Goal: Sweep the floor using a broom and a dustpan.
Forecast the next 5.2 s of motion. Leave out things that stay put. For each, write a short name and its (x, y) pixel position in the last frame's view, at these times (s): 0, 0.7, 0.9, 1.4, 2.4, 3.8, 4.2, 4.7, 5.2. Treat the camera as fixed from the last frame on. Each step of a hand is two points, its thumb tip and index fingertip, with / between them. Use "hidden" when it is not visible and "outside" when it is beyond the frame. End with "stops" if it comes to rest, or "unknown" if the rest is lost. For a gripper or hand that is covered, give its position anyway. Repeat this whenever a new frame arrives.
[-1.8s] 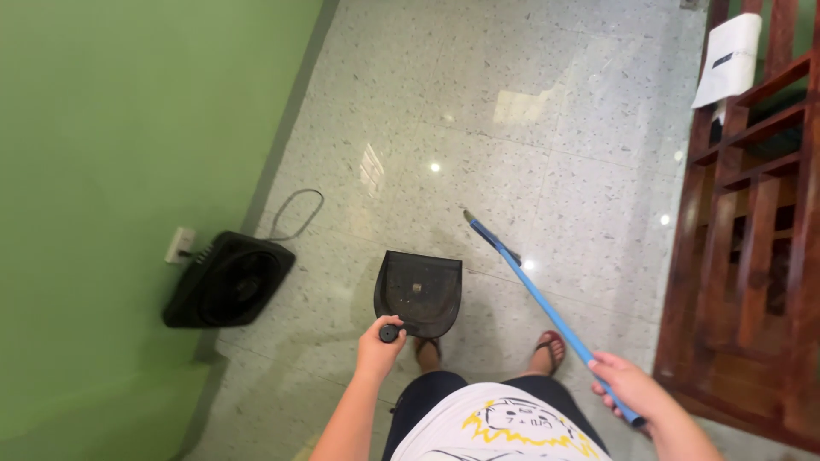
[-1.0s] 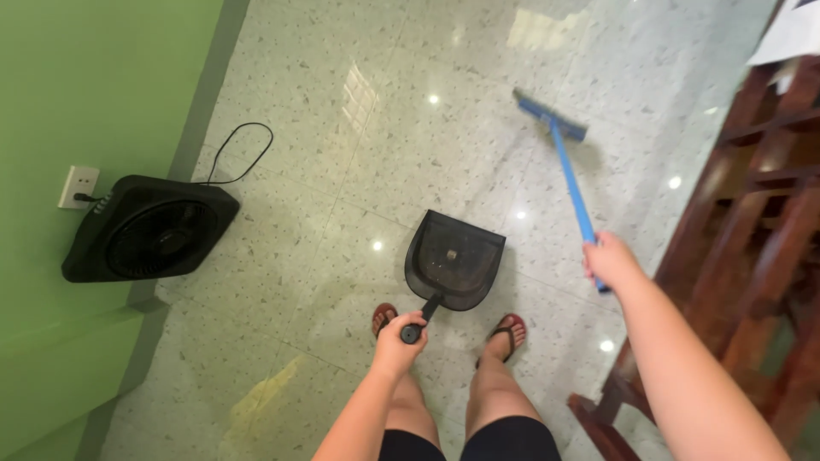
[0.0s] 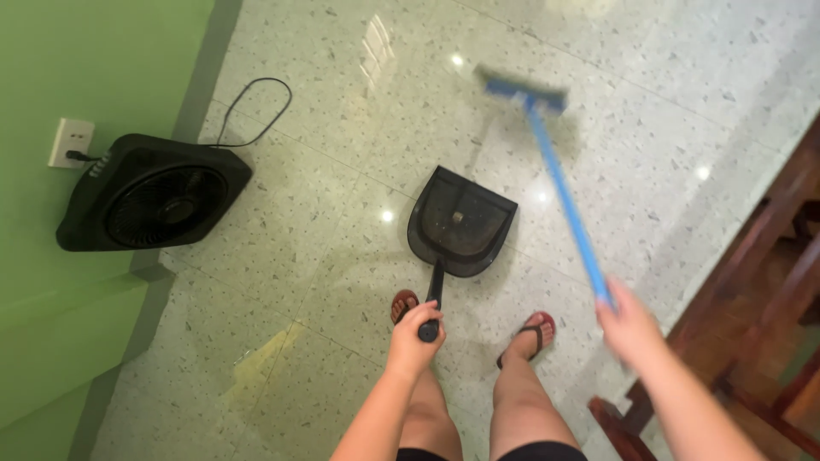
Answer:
blue broom: (561, 188) (482, 250) (516, 261) (605, 213) (489, 189) (395, 310) (529, 263) (798, 168) (693, 255)
black long-handled dustpan: (459, 225) (400, 238) (410, 239) (469, 278) (374, 285) (308, 291) (390, 267) (603, 208) (664, 195)
left hand: (441, 327)/(438, 315) (389, 327)/(383, 319) (401, 341)/(398, 330) (441, 375)/(441, 363) (357, 376)/(351, 365) (313, 389)/(308, 381) (390, 379)/(386, 369) (572, 312)/(572, 299) (631, 298)/(631, 282)
right hand: (598, 302)/(604, 282) (532, 342)/(534, 317) (582, 383)/(584, 355) (598, 288)/(609, 283) (493, 256)/(506, 245) (458, 399)/(462, 371) (552, 360)/(561, 353) (782, 238)/(786, 225) (705, 355)/(718, 316)

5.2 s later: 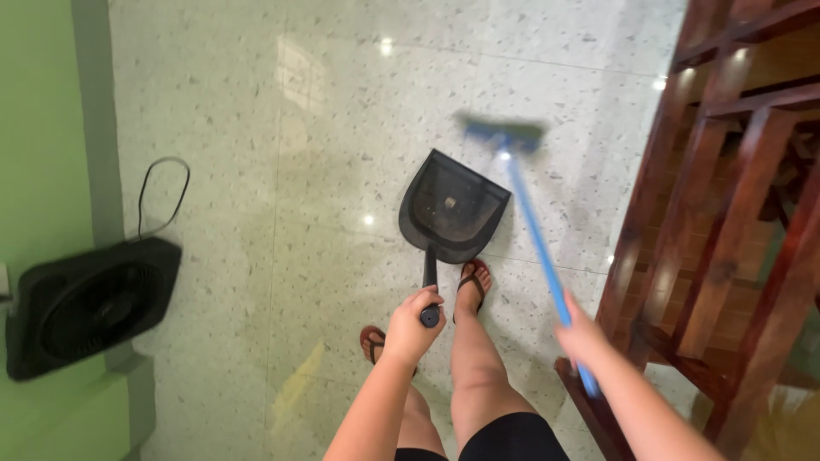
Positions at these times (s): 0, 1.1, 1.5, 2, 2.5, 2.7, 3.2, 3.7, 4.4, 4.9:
blue broom: (536, 236) (511, 264) (383, 125) (242, 126) (141, 132) (65, 90) (162, 121) outside (71, 150) (35, 210)
black long-handled dustpan: (451, 209) (433, 214) (272, 217) (108, 218) (73, 203) (66, 193) (61, 176) (56, 169) (64, 190) (91, 230)
left hand: (442, 314)/(439, 300) (412, 307)/(408, 294) (265, 306)/(259, 296) (137, 300)/(131, 292) (119, 276)/(111, 275) (115, 252)/(107, 252) (108, 221)/(103, 222) (103, 214)/(100, 215) (121, 237)/(112, 239) (147, 272)/(140, 272)
right hand: (558, 331)/(570, 287) (549, 363)/(555, 333) (419, 205)/(426, 200) (283, 189)/(292, 172) (196, 166)/(181, 140) (107, 103)/(116, 90) (213, 120)/(211, 104) (93, 19)/(110, 13) (123, 142)/(125, 126) (81, 193)/(82, 183)

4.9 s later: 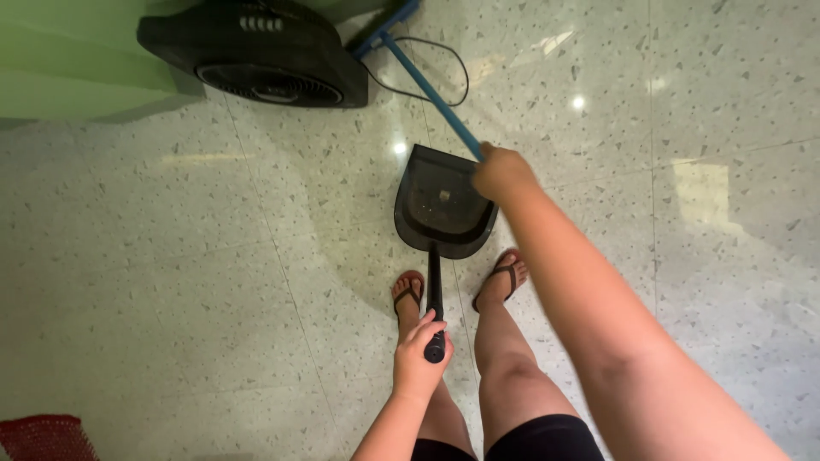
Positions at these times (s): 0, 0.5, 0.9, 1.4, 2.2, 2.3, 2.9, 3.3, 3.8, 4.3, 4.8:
blue broom: (430, 93) (643, 123) (571, 296) (596, 295) (610, 366) (618, 367) (502, 409) (458, 293) (410, 341) (403, 309) (470, 411)
black long-handled dustpan: (445, 204) (457, 217) (462, 246) (422, 313) (430, 338) (433, 343) (431, 343) (339, 328) (326, 320) (331, 318) (332, 348)
left hand: (447, 336)/(442, 324) (447, 338)/(439, 324) (434, 344)/(428, 332) (370, 397)/(370, 385) (366, 421)/(372, 410) (368, 421)/(374, 411) (360, 428)/(366, 415) (298, 428)/(295, 415) (286, 418)/(284, 404) (287, 411)/(284, 398) (268, 410)/(265, 395)
right hand: (480, 167)/(483, 144) (652, 202)/(655, 194) (579, 384)/(587, 367) (567, 341)/(567, 341) (568, 416)/(578, 416) (569, 406)/(580, 409) outside (448, 363)/(466, 345) (424, 430)/(438, 398) (420, 400)/(430, 381) outside

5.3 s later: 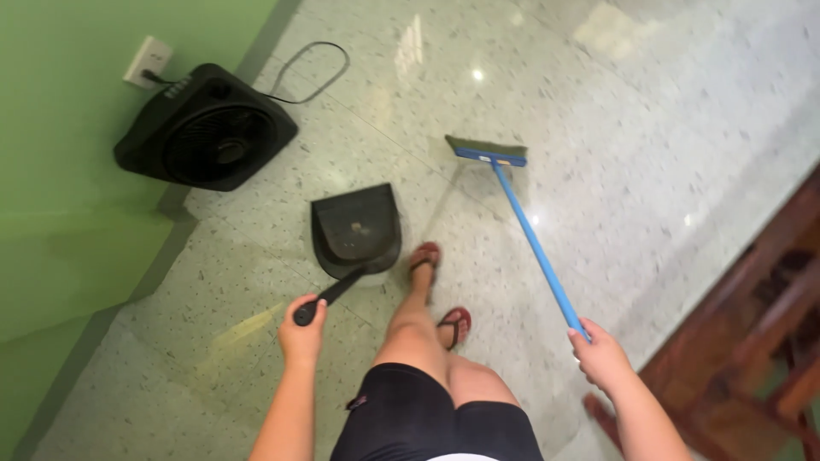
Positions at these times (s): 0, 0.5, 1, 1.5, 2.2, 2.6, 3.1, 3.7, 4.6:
blue broom: (537, 248) (482, 268) (384, 216) (299, 305) (400, 264) (342, 333) (356, 249) (218, 300) (140, 276)
black long-handled dustpan: (356, 233) (322, 246) (261, 278) (236, 277) (256, 292) (262, 291) (226, 306) (189, 319) (163, 332)
left hand: (322, 302)/(312, 299) (270, 323)/(262, 316) (220, 347)/(214, 340) (205, 358)/(202, 349) (212, 367)/(211, 355) (206, 376)/(207, 363) (176, 397)/(173, 385) (162, 424)/(159, 413) (153, 439)/(151, 430)
right hand: (570, 332)/(568, 324) (493, 342)/(502, 329) (371, 282)/(391, 267) (323, 381)/(336, 359) (392, 331)/(406, 325) (360, 424)/(373, 403) (357, 313)/(371, 304) (257, 366)/(265, 342) (192, 296)/(200, 282)

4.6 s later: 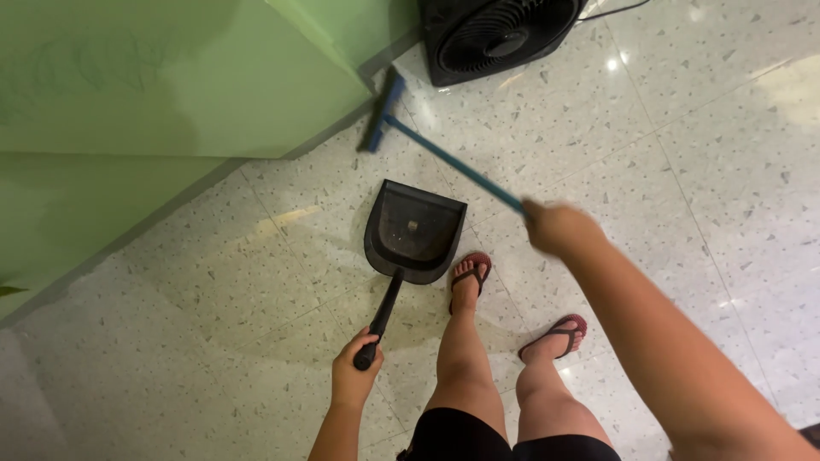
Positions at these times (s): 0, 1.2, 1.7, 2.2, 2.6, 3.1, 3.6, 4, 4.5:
blue broom: (454, 163) (589, 308) (782, 404) (625, 342) (590, 384) (554, 262) (509, 402) (727, 403) outside
black long-handled dustpan: (413, 232) (453, 250) (551, 297) (570, 324) (540, 316) (449, 300) (465, 312) (572, 357) (656, 395)
left hand: (382, 348)/(377, 336) (412, 335)/(405, 324) (478, 374)/(477, 359) (487, 379)/(488, 364) (453, 377)/(456, 362) (370, 375)/(369, 360) (400, 386)/(401, 372) (489, 419)/(495, 408) (567, 445)/(579, 435)
right hand: (530, 219)/(524, 202) (646, 422)/(639, 405) (748, 451)/(752, 452) (576, 427)/(594, 410) outside/(586, 453) (526, 338)/(547, 310) outside/(521, 457) (681, 442)/(691, 436) outside

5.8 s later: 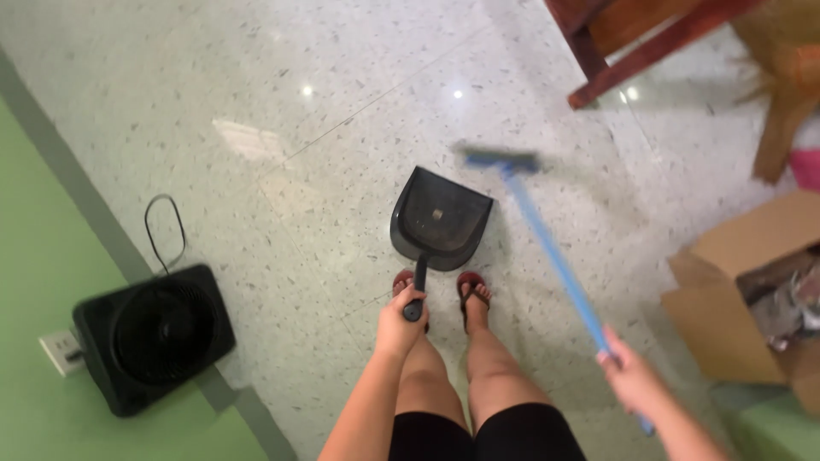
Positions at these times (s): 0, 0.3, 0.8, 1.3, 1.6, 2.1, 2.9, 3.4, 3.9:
blue broom: (561, 266) (646, 218) (531, 276) (535, 238) (501, 146) outside outside (461, 97) outside
black long-handled dustpan: (438, 220) (464, 216) (478, 210) (428, 189) (400, 136) (415, 72) (393, 64) (371, 57) outside
left hand: (425, 311)/(422, 296) (431, 295)/(430, 282) (439, 280)/(441, 270) (387, 266)/(383, 252) (375, 228)/(371, 216) (412, 163)/(405, 153) (402, 153)/(393, 144) (376, 141)/(368, 135) (316, 89)/(307, 78)
right hand: (601, 355)/(605, 326) (630, 279)/(651, 261) (531, 349)/(543, 327) (536, 323)/(554, 301) (525, 225)/(536, 205) (540, 48)/(551, 32) (486, 11)/outside (522, 143)/(516, 122) (461, 51)/(471, 33)

